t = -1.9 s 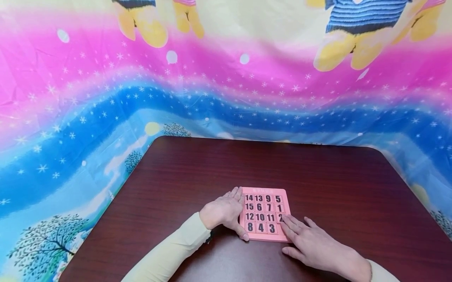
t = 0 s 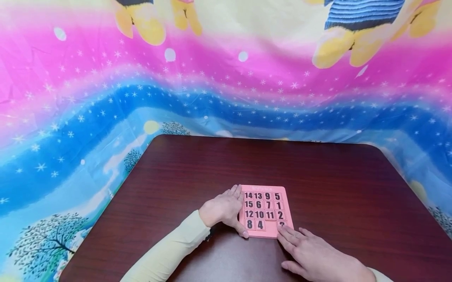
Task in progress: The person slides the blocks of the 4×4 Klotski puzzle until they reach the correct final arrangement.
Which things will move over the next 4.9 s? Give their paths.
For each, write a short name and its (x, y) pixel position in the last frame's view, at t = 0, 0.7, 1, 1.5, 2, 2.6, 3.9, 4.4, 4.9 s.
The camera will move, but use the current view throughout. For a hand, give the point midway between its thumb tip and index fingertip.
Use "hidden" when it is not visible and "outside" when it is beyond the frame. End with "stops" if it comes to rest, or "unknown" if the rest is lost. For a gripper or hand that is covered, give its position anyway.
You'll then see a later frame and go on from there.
pink tile number 4: (260, 225) (260, 225) (260, 224) (267, 225) (271, 225) hidden hidden hidden hidden
pink tile number 8: (249, 224) (249, 224) (249, 224) (249, 224) (249, 224) (250, 224) (260, 226) stops
right hand: (280, 250) (257, 253) (257, 252) (265, 253) (267, 253) (255, 244) (260, 232) (254, 227) (254, 235)

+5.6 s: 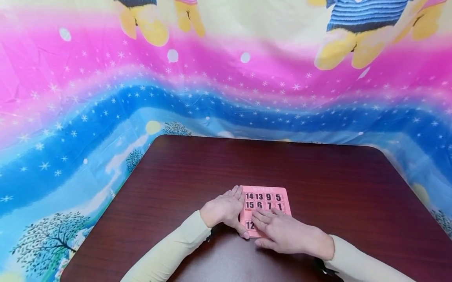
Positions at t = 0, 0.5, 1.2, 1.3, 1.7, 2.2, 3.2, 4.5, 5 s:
pink tile number 15: (250, 205) (249, 206) (249, 209) (249, 212) stops
pink tile number 14: (249, 196) (249, 196) (249, 196) (249, 196) (249, 196) (249, 196) (249, 198) (250, 206) (250, 206)
right hand: (256, 232) (255, 218) (254, 223) (254, 226) (255, 229) (256, 208) (252, 211) (262, 212) (258, 212)

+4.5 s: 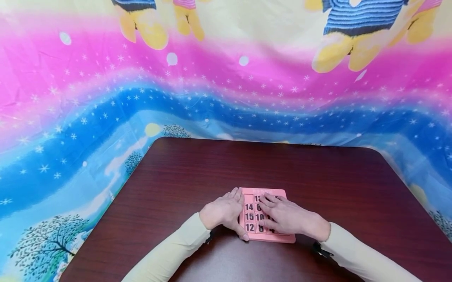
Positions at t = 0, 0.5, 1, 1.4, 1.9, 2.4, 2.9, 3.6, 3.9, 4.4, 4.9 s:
pink tile number 9: hidden hidden hidden hidden (267, 198) (267, 198) (260, 198) stops
right hand: (261, 213) (257, 214) (251, 213) (263, 211) (269, 214) (269, 216) (261, 215) (276, 213) (281, 214) (279, 214) (272, 214)

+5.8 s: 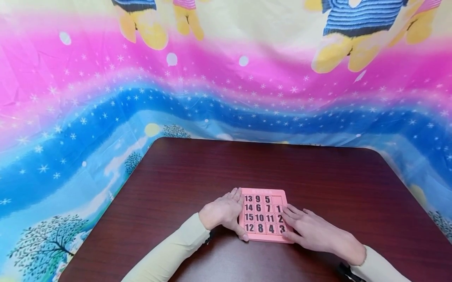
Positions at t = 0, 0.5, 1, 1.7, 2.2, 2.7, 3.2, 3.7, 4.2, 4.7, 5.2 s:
pink tile number 1: (278, 209) (278, 209) (277, 201) stops
pink tile number 2: (280, 219) (280, 219) (280, 219) (280, 219) (280, 218) (280, 216) (278, 209) stops
right hand: (284, 225) (283, 223) (281, 214) (283, 225) (284, 232) (284, 229) (283, 222) (284, 227) (287, 245) unknown

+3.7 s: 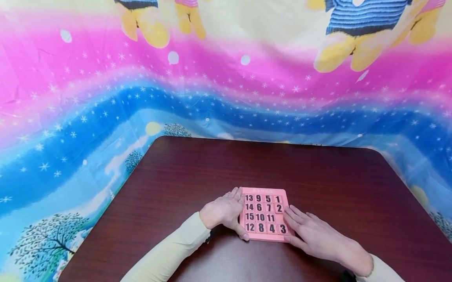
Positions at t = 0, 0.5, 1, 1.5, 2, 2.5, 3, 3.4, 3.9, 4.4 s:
pink tile number 3: (283, 229) (283, 229) (282, 225) (282, 221) stops
pink tile number 4: (272, 229) (272, 229) (272, 229) (272, 229) (272, 229) (272, 228) (273, 228) (280, 228) (283, 228) (283, 228)
right hand: (285, 227) (288, 245) unknown

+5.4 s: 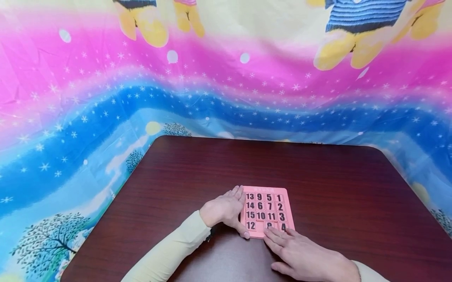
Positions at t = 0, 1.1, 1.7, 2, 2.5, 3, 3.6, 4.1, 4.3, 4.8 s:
pink tile number 12: (251, 226) (251, 225) (253, 225) (260, 225) stops
pink tile number 15: (251, 215) (251, 215) (251, 215) (251, 215) (251, 215) (251, 215) (250, 217) (250, 225) stops
right hand: (268, 253) (257, 248) (259, 247) (266, 248) (267, 240) (258, 225) (256, 230) (257, 240) (258, 238) (258, 218)

